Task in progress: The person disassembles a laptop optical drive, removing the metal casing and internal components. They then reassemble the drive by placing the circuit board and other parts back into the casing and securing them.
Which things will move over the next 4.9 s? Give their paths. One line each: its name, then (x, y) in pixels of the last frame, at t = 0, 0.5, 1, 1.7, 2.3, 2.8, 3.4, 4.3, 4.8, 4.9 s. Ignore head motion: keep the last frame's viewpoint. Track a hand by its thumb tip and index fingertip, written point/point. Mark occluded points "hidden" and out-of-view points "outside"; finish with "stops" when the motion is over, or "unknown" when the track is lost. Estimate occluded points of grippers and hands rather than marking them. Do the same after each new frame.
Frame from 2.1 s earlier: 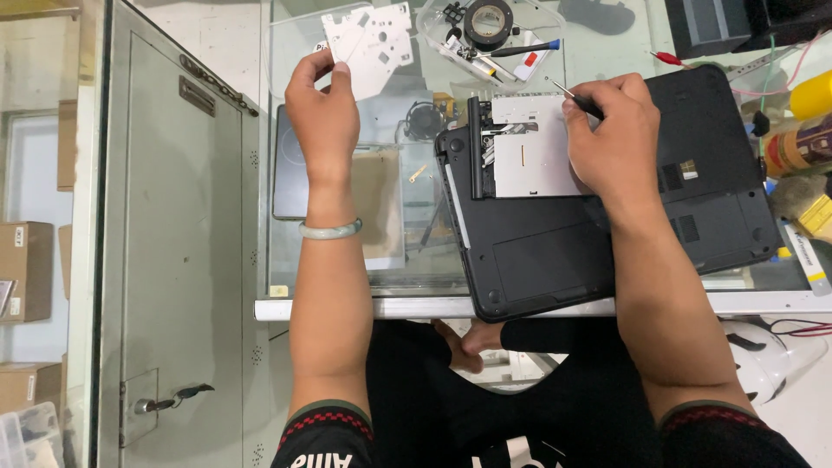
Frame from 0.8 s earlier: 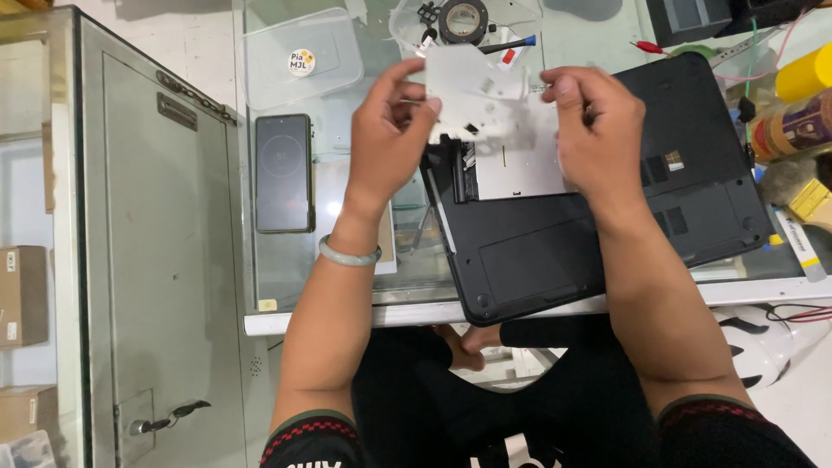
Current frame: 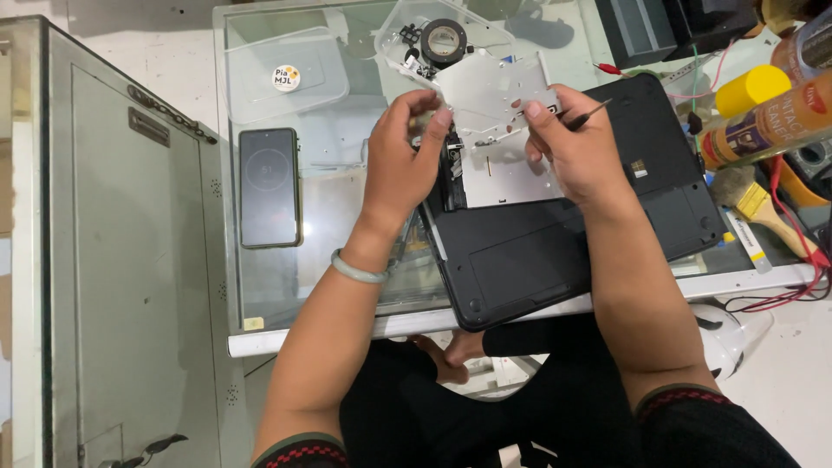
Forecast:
perforated silver metal cover plate: (494, 99) (509, 69) (550, 37) (627, 4) (451, 139) (503, 91) (477, 135) stops
black precision screwdriver: (586, 116) hidden hidden hidden (535, 155) (564, 138) (597, 118) (582, 121) stops
laptop optical drive: (502, 162) (496, 162) (484, 148) (493, 139) (501, 133) (499, 133) (522, 127) stops
left hand: (444, 113)/(438, 99) (467, 143)/(436, 92) (442, 123)/(441, 102) (392, 90)/(422, 85) (392, 88)/(421, 83) (395, 89)/(431, 80) (413, 99)/(448, 84) (433, 139)/(447, 81) (439, 137)/(450, 80) (443, 138)/(452, 80)
right hand: (528, 102)/(518, 111) (544, 85)/(535, 116) (581, 78)/(562, 86) (637, 57)/(645, 25) (509, 144)/(481, 116) (554, 98)/(543, 82) (516, 117)/(527, 75) (508, 122)/(514, 97) stops

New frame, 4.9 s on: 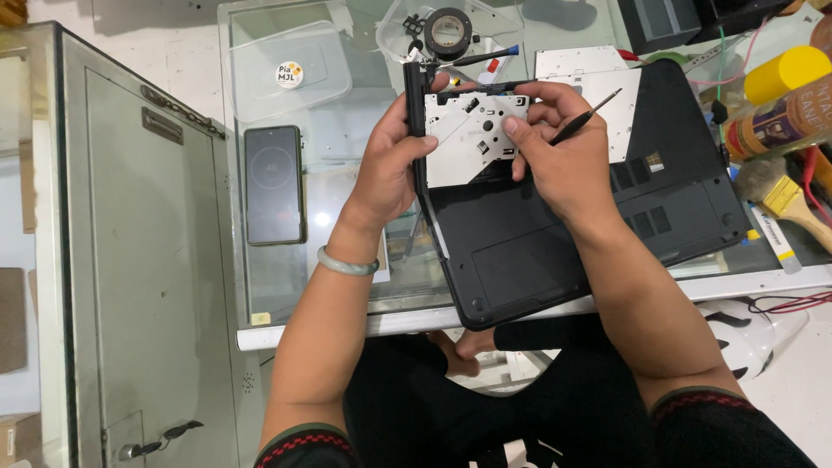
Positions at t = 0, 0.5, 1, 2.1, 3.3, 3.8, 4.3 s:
perforated silver metal cover plate: (473, 135) (471, 134) (466, 130) (459, 128) (450, 126) (444, 125) (459, 135)
black precision screwdriver: (581, 120) (556, 137) (556, 131) (506, 157) (531, 151) (493, 176) (532, 141)
laptop optical drive: (520, 122) (522, 122) (517, 120) (511, 112) (503, 113) (496, 112) (508, 125)
left hand: (439, 138)/(448, 77) (442, 151)/(449, 76) (430, 146)/(441, 77) (428, 105)/(437, 93) (445, 122)/(426, 88) (441, 120)/(422, 88) (449, 130)/(432, 99)
right hand: (508, 119)/(515, 94) (504, 119)/(517, 85) (512, 113)/(537, 85) (471, 147)/(499, 95) (512, 116)/(505, 111) (491, 141)/(484, 135) (523, 117)/(514, 121)

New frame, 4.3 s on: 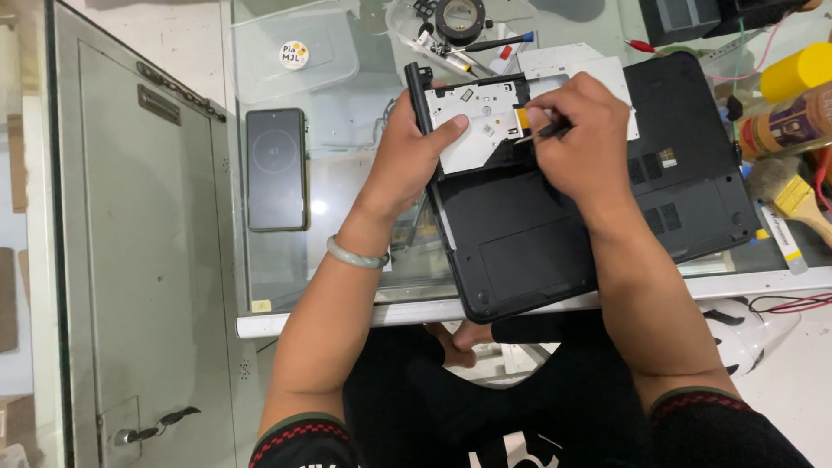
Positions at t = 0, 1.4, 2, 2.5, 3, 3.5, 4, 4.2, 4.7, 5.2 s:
perforated silver metal cover plate: (473, 122) (460, 150) (460, 150) (460, 150) (460, 150) (460, 150) (460, 150) (460, 150) (458, 151) (437, 168)
black precision screwdriver: (547, 131) (563, 128) (529, 146) (517, 155) (509, 159) (509, 168) (531, 143) (516, 139) (505, 100) (435, 150)
laptop optical drive: (523, 114) (512, 138) stops
left hand: (462, 117)/(446, 84) (385, 173)/(385, 179) (391, 176)/(387, 182) (391, 177)/(383, 190) (392, 190)/(389, 196) (406, 189)/(394, 186) (393, 176)/(390, 169) (383, 118)/(375, 107) (414, 106)/(403, 97) (404, 102)/(409, 96)
right hand: (539, 106)/(529, 110) (551, 91)/(538, 91) (519, 135)/(509, 120) (505, 165)/(510, 133) (506, 165)/(502, 123) (497, 162)/(507, 147) (513, 128)/(512, 114) (503, 134)/(506, 124) (491, 125)/(505, 125) (425, 178)/(422, 123)

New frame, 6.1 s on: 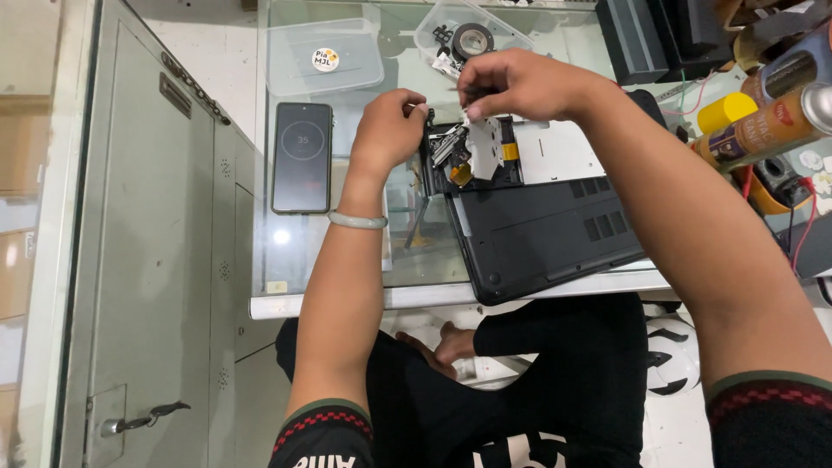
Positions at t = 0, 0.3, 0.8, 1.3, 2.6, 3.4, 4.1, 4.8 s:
perforated silver metal cover plate: (482, 144) (546, 105) (577, 139) (636, 73) stops
black precision screwdriver: (537, 70) (569, 43) (567, 98) (553, 62) (555, 95) (550, 102) (533, 114) (525, 119)
small thin metal strip: hidden hidden hidden hidden (403, 172) (390, 156) (489, 121) (486, 118)
left hand: (422, 107)/(426, 103) (406, 109)/(413, 102) (407, 174)/(398, 147) (389, 166)/(388, 141) (388, 183)/(389, 192) (399, 154)/(394, 169) (478, 133)/(483, 137) (479, 118)/(482, 105)
right hand: (470, 114)/(463, 104) (545, 62)/(550, 50) (559, 107)/(553, 103) (544, 59)/(539, 61) (543, 80)/(535, 81) (535, 84)/(529, 85) (501, 113)/(496, 116) (503, 113)/(496, 117)

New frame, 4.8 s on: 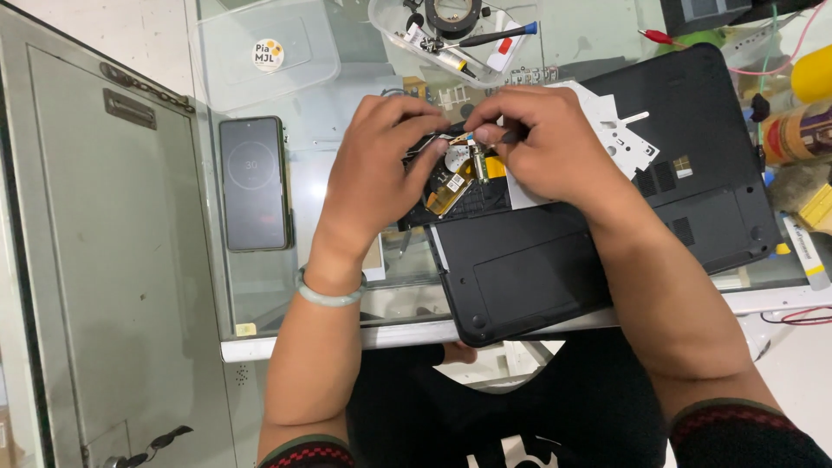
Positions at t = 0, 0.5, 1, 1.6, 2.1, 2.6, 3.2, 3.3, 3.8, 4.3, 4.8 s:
black precision screwdriver: (512, 131) (532, 126) (535, 127) (524, 124) (540, 139) (528, 145) (542, 133) (547, 128) (523, 131) (496, 147) (511, 136)
small thin metal strip: (458, 137) (477, 124) (487, 138) (491, 122) (469, 126) (468, 132) (473, 141) (473, 137) (469, 122) (447, 128) (458, 127)
left hand: (445, 141)/(448, 123) (446, 131)/(446, 109) (385, 136)/(383, 96) (360, 121)/(362, 92) (453, 140)/(458, 130) (453, 145)/(458, 132) (457, 137)/(465, 137) (457, 139)/(466, 136) (415, 116)/(431, 97) (438, 139)/(451, 121) (438, 136)/(447, 121)
right hand: (481, 125)/(472, 131) (490, 114)/(481, 112) (507, 129)/(494, 128) (497, 119)/(488, 113) (489, 117)/(481, 118) (485, 120)/(480, 115) (484, 133)/(479, 125) (482, 131)/(476, 131) (489, 121)/(487, 115) (474, 127)/(470, 134) (485, 115)/(473, 114)

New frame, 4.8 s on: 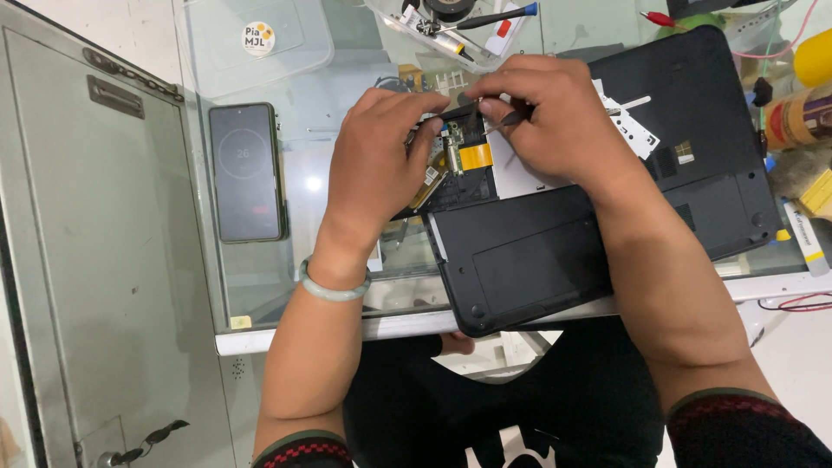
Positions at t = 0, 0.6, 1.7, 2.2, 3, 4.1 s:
black precision screwdriver: (510, 120) (520, 110) (498, 119) (478, 131) (454, 130) (516, 99)
left hand: (434, 120)/(444, 104) (416, 111)/(426, 96) (457, 133)/(462, 110) (437, 128)/(446, 109) (423, 125)/(437, 101) (439, 122)/(461, 111)
right hand: (482, 98)/(470, 97) (488, 105)/(488, 101) (487, 117)/(476, 115) (512, 123)/(461, 122) (483, 123)/(448, 123) (499, 91)/(470, 97)

